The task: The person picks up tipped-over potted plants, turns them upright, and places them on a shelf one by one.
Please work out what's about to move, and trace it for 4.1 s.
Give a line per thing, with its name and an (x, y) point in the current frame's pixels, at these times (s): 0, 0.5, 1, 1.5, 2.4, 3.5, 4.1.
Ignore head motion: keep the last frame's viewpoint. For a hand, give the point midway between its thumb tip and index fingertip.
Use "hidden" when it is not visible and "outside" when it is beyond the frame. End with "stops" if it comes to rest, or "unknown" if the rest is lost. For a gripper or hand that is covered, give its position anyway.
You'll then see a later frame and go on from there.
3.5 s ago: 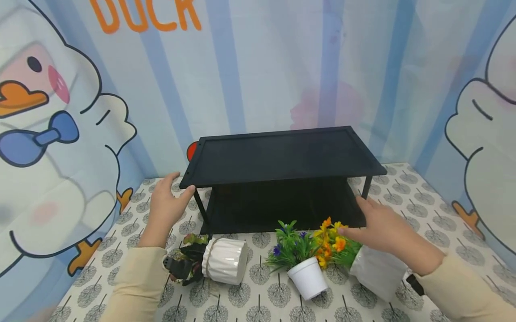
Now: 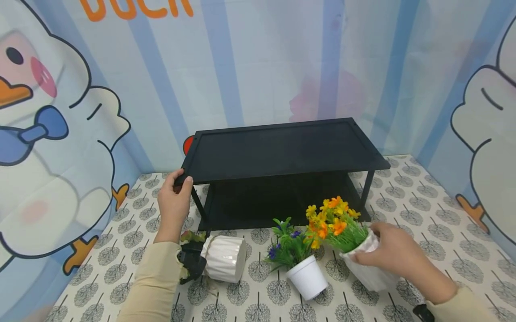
yellow and orange flowers in white ribbed pot: (356, 249) (355, 238) (352, 238) (357, 244) (368, 252) stops
right hand: (352, 237) (354, 229) (350, 230) (355, 238) (365, 248) (366, 255) (365, 255)

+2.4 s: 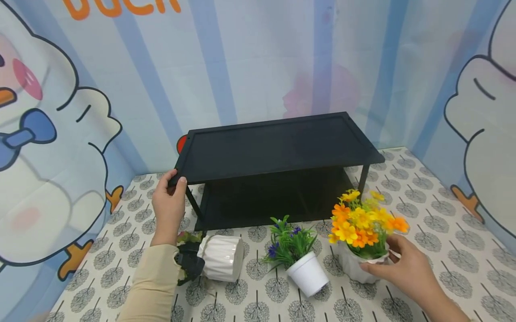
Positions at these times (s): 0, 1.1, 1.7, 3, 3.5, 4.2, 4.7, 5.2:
yellow and orange flowers in white ribbed pot: (364, 247) (367, 249) (367, 248) (363, 244) (365, 233) (371, 194) (374, 161) (364, 138)
right hand: (361, 243) (364, 249) (362, 250) (365, 243) (364, 230) (369, 198) (371, 171) (358, 152)

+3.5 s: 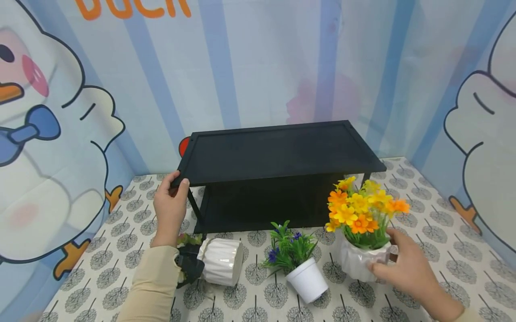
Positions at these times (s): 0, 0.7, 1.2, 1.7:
yellow and orange flowers in white ribbed pot: (365, 240) (372, 201) (375, 168) (366, 145)
right hand: (364, 237) (369, 205) (372, 178) (360, 159)

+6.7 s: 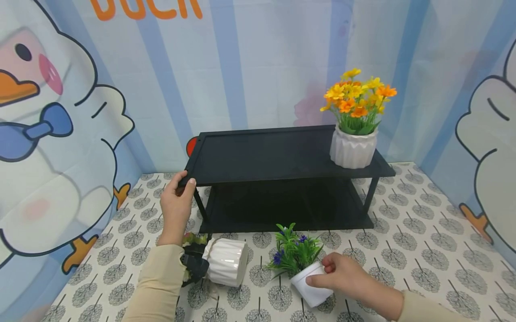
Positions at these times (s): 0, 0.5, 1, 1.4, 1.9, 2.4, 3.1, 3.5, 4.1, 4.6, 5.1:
purple-flowered green plant in small white pot: (304, 267) (304, 267) (305, 268) (305, 267) (304, 257) (306, 246) (305, 252) stops
right hand: (311, 264) (308, 268) (308, 269) (309, 268) (307, 259) (308, 248) (307, 252) (306, 250) (307, 253) (308, 253) (309, 258)

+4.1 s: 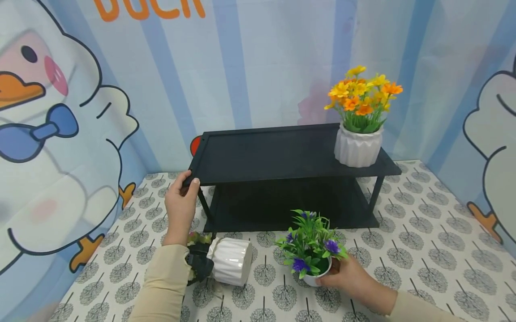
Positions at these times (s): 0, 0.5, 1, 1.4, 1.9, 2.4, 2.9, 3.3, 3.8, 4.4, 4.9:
purple-flowered green plant in small white pot: (312, 251) (313, 251) (314, 251) (314, 251) (314, 251) (316, 250) (318, 246) (318, 234) (316, 211) (309, 177) (299, 150)
right hand: (311, 253) (312, 252) (313, 257) (313, 259) (312, 256) (312, 256) (313, 255) (313, 243) (313, 221) (309, 188) (298, 167)

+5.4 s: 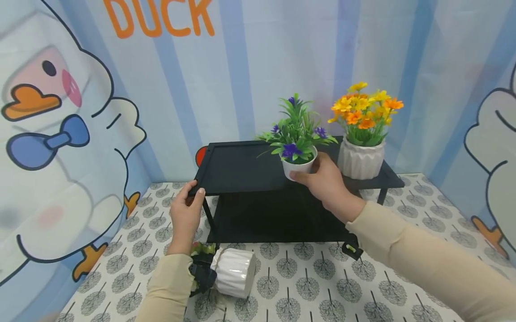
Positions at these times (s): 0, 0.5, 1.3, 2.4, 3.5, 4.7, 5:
right hand: (297, 165) (296, 161) (297, 163) (266, 201) (228, 257) (229, 259) (233, 255)

